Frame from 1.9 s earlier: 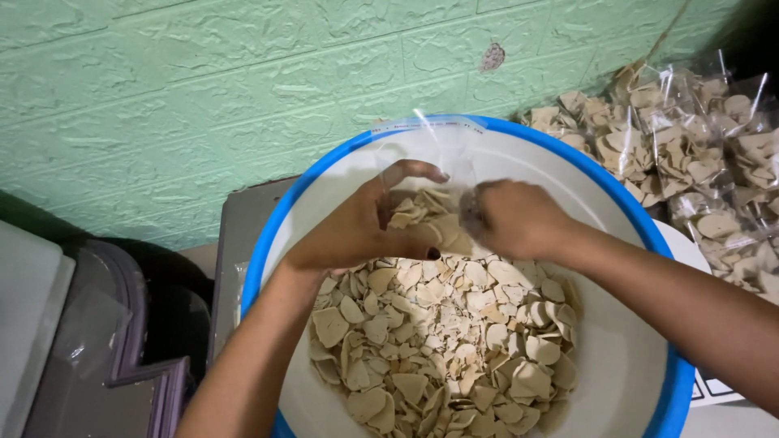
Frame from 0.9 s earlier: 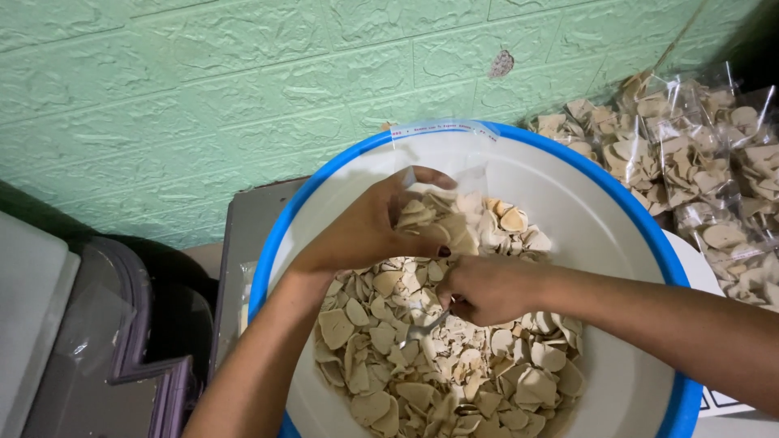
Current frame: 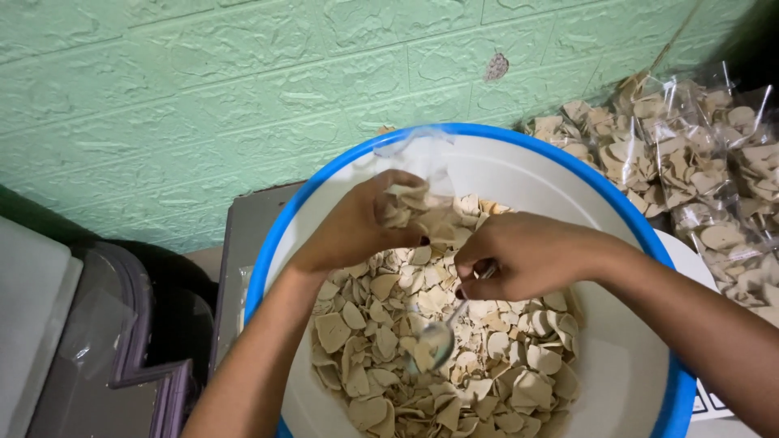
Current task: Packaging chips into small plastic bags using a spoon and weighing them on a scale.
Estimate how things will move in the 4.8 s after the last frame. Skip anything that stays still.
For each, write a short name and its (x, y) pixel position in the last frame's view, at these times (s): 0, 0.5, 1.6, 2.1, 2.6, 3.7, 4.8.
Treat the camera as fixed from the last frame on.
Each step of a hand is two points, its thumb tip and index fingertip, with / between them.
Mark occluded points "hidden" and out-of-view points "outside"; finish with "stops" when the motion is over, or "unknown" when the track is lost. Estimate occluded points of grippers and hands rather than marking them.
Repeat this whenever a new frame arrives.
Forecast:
metal spoon: (453, 318) (456, 244) (453, 325) (457, 342) (473, 342) (468, 284) (445, 169)
small clear plastic bag of chips: (417, 195) (436, 216) (412, 192) (418, 197) (422, 202) (425, 210) (432, 213)
left hand: (430, 238)/(427, 187) (416, 253)/(429, 215) (431, 233)/(419, 181) (430, 238)/(421, 185) (425, 242)/(424, 188) (413, 250)/(417, 196) (434, 255)/(440, 210)
right hand: (461, 289)/(473, 292) (479, 242)/(508, 233) (475, 304)/(476, 307) (477, 324)/(479, 331) (478, 325)/(483, 335) (482, 274)/(492, 272) (479, 186)/(493, 197)

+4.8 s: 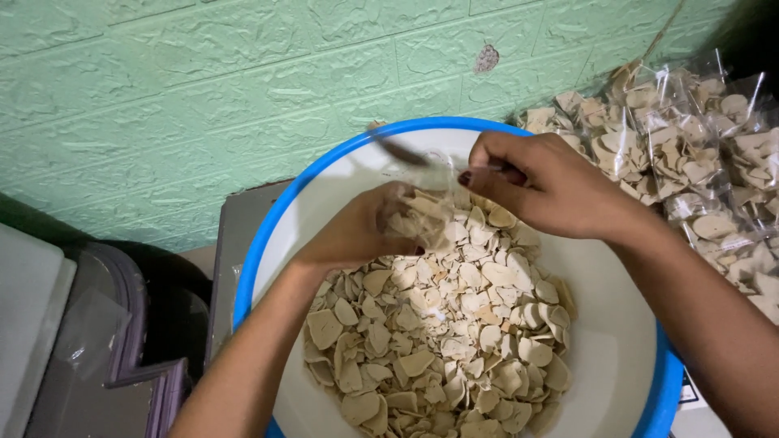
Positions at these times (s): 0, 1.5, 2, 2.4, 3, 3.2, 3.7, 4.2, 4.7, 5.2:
metal spoon: (432, 164) outside (680, 209) (684, 204) outside (776, 225) (674, 215) outside (420, 143) (467, 202)
small clear plastic bag of chips: (421, 209) (723, 130) (660, 251) (658, 259) (658, 259) (658, 259) (657, 263) (745, 138) (411, 188) (388, 180)
left hand: (424, 251)/(430, 206) (383, 201)/(388, 154) (374, 198)/(383, 161) (373, 196)/(382, 164) (363, 202)/(374, 165) (365, 204)/(377, 166) (370, 199)/(381, 167) (391, 211)/(396, 172) (438, 236)/(432, 177) (402, 219)/(406, 178)
right hand: (467, 181)/(481, 192) outside/(768, 106) (695, 241)/(676, 244) (715, 225)/(693, 210) outside/(763, 257) (774, 256)/(757, 258) (667, 228)/(677, 255) outside (433, 167)/(434, 162) (468, 198)/(465, 198)

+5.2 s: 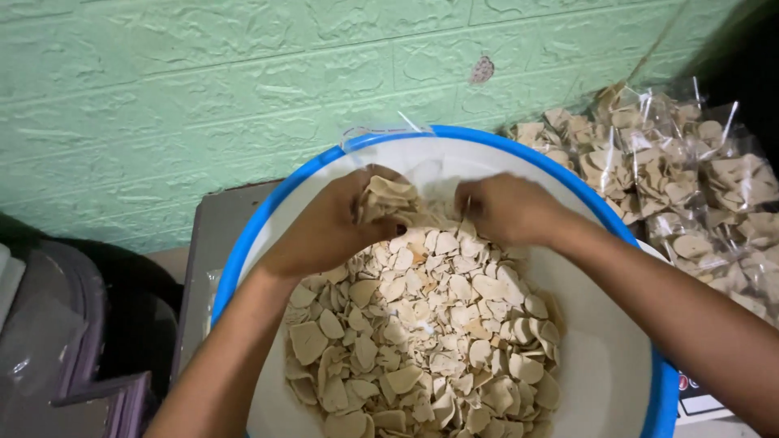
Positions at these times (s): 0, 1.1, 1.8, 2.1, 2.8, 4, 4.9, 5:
metal spoon: (464, 213) (515, 335) (506, 368) (495, 350) (449, 206) (489, 337) (489, 369) (491, 370)
small clear plastic bag of chips: (392, 189) (391, 195) (393, 203) (401, 219) (391, 238) stops
left hand: (404, 230)/(408, 187) (403, 240)/(400, 176) (401, 247)/(404, 192) (393, 256)/(405, 208) (379, 275)/(392, 237) (372, 276)/(376, 238) stops
right hand: (466, 209)/(461, 209) (519, 298)/(516, 300) (508, 332)/(510, 349) (502, 314)/(503, 328) (485, 197)/(473, 200) (490, 314)/(498, 305) (489, 354)/(495, 338) (491, 353)/(496, 339)

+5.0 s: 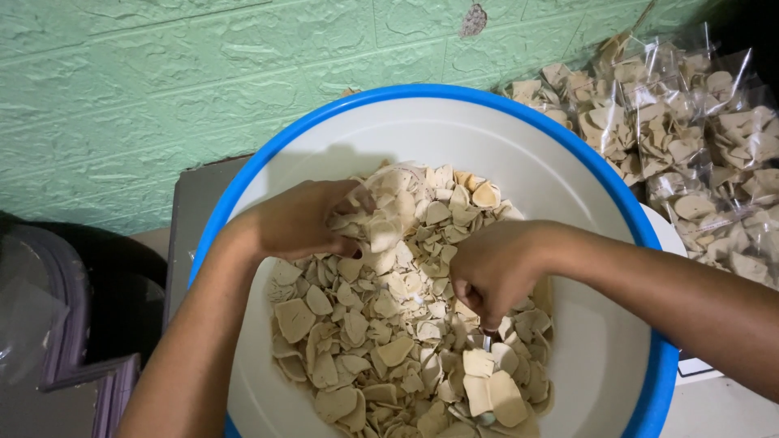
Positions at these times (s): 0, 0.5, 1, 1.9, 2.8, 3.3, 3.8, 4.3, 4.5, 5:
metal spoon: (487, 344) (470, 251) (462, 189) (439, 90) outside (666, 205) (692, 198) (698, 197) (695, 197) (666, 201)
small clear plastic bag of chips: (377, 212) (375, 214) (406, 233) (389, 149) outside (661, 254) (659, 257) (659, 257) (659, 257) (654, 251)
left hand: (359, 253)/(362, 213) (346, 252)/(353, 210) (382, 271)/(403, 227) (419, 197)/(412, 145) (358, 197)/(321, 127) (349, 219)/(346, 156) (347, 218)/(348, 157) (344, 220)/(346, 159) (346, 220)/(348, 158) (353, 215)/(353, 160)
right hand: (487, 327)/(492, 313) (487, 235)/(493, 235) (467, 190)/(473, 188) (456, 159)/(458, 125) outside (669, 232)/(662, 245) (699, 220)/(685, 208) (707, 216)/(691, 218) (702, 217)/(685, 218) (664, 231)/(657, 244)

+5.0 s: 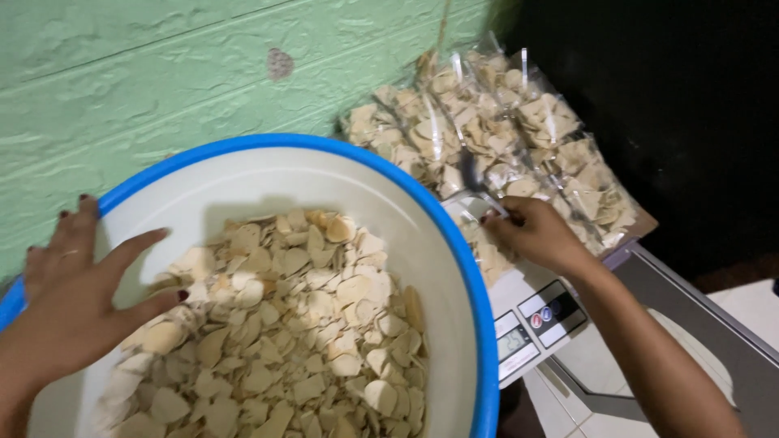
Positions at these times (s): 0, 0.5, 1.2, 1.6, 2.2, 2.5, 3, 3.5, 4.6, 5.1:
metal spoon: (483, 193) (573, 35) (220, 134) (303, 340) (318, 397) (319, 401) (288, 301) (282, 226) (195, 200) (168, 201)
small clear plastic bag of chips: (484, 242) (465, 117) (163, 242) (152, 289) (163, 276) (164, 279) (166, 274) (206, 273) (151, 259) (152, 241)
left hand: (175, 294)/(165, 231) (179, 278)/(121, 197) (166, 307)/(168, 238) (164, 341)/(171, 274) (174, 328)/(174, 270) (170, 332)/(177, 263) (160, 328)/(165, 253) (192, 335)/(204, 269) (208, 303)/(201, 229) (185, 284)/(164, 204)
right hand: (488, 221)/(489, 233) (520, 103)/(514, 107) (260, 165)/(264, 170) (309, 300)/(323, 310) (326, 353)/(339, 358) (333, 350)/(338, 362) (304, 275)/(304, 281) (299, 213)/(295, 209) (197, 225)/(203, 216) (186, 213)/(194, 198)

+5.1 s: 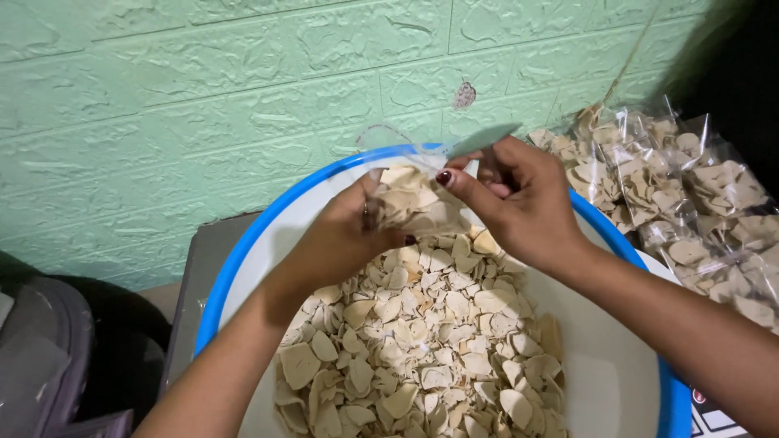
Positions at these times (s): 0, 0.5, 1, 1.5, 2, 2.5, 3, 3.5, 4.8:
metal spoon: (436, 167) (460, 145) (464, 141) (570, 56) outside (653, 240) (686, 232) (664, 255) outside
small clear plastic bag of chips: (411, 195) (411, 206) (410, 196) (481, 138) (719, 190) (655, 292) (661, 291) (662, 295) (778, 191)
left hand: (411, 237)/(399, 178) (420, 241)/(417, 189) (417, 232)/(403, 175) (375, 194)/(353, 163) (368, 240)/(344, 182) (369, 243)/(350, 185) (372, 245)/(352, 187) stops
right hand: (447, 178)/(451, 169) (444, 175)/(447, 170) (446, 183)/(440, 157) (537, 96)/(522, 103) (769, 178)/(755, 186) (668, 261)/(657, 269) (706, 253)/(684, 264) (664, 268)/(666, 270) outside

